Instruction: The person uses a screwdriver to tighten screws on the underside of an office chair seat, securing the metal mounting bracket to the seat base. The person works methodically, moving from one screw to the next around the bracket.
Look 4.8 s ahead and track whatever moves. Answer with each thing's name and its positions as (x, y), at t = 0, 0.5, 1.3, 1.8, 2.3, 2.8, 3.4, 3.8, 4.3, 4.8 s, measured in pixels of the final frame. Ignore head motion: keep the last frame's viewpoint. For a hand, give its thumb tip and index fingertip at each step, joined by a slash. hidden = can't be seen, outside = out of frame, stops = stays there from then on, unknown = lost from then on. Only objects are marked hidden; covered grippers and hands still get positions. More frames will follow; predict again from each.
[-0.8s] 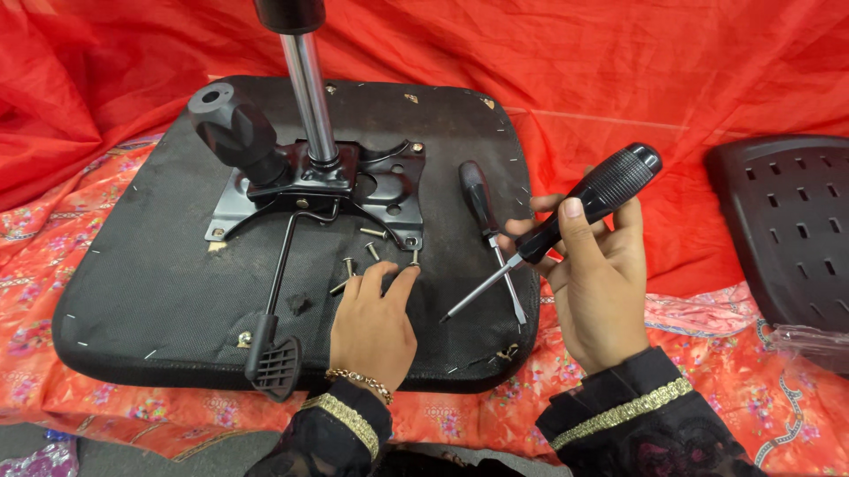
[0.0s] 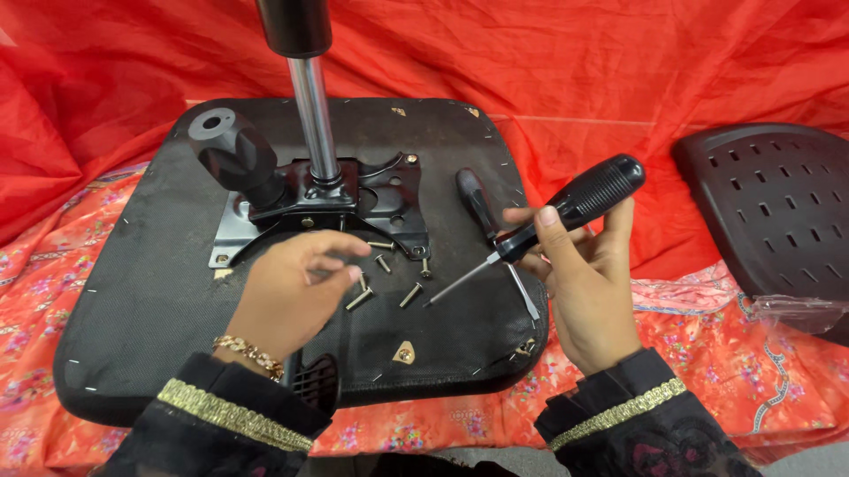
large screwdriver with black ribbed handle: (557, 219) (504, 250) (496, 254) (483, 254) (475, 254) (476, 255) (450, 252) (428, 246) (430, 256) (440, 243)
left hand: (360, 277)/(371, 251) (406, 360)/(407, 348) (399, 356)/(402, 345) (396, 357)/(401, 345) (398, 350)/(399, 342) (401, 354)/(402, 344) (403, 295)/(439, 249) (444, 249)/(477, 203) (445, 279)/(471, 201) (440, 251)/(467, 190)
right hand: (547, 215)/(575, 179) (481, 254)/(523, 211) (472, 259)/(505, 217) (457, 268)/(485, 219) (450, 270)/(481, 219) (451, 273)/(478, 217) (427, 294)/(426, 238) (411, 300)/(394, 256) (405, 304)/(404, 255) (403, 278)/(409, 231)

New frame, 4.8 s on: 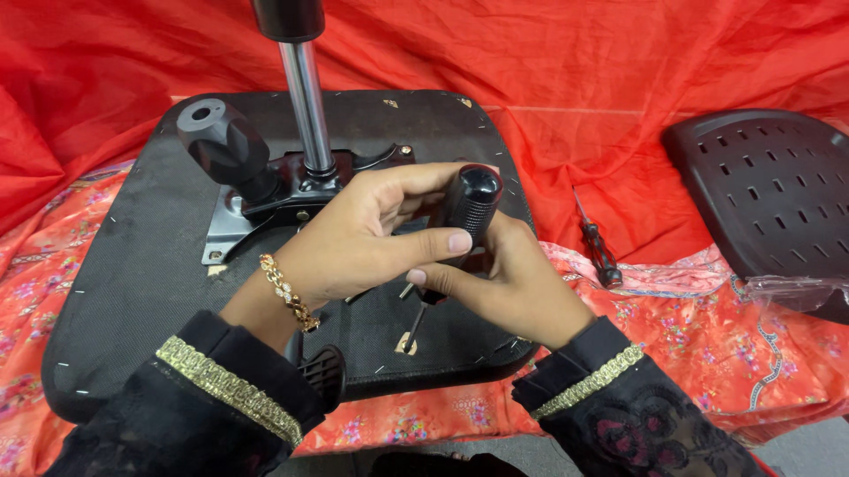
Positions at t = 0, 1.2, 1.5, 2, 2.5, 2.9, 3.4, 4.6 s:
large screwdriver with black ribbed handle: (459, 236) (451, 242) (446, 240) (437, 238) (419, 239) (440, 237) (459, 238) (440, 240)
left hand: (464, 244)/(486, 180) (454, 259)/(484, 189) (458, 260)/(468, 193) (461, 268)/(467, 177) (456, 261)/(412, 203) (407, 308)/(417, 294) (416, 365)/(421, 353) (417, 357)/(417, 346)
right hand: (419, 273)/(423, 225) (413, 285)/(417, 250) (413, 285)/(415, 252) (434, 280)/(418, 235) (417, 296)/(393, 230) (403, 277)/(406, 258) (423, 272)/(425, 232) (416, 232)/(435, 186)

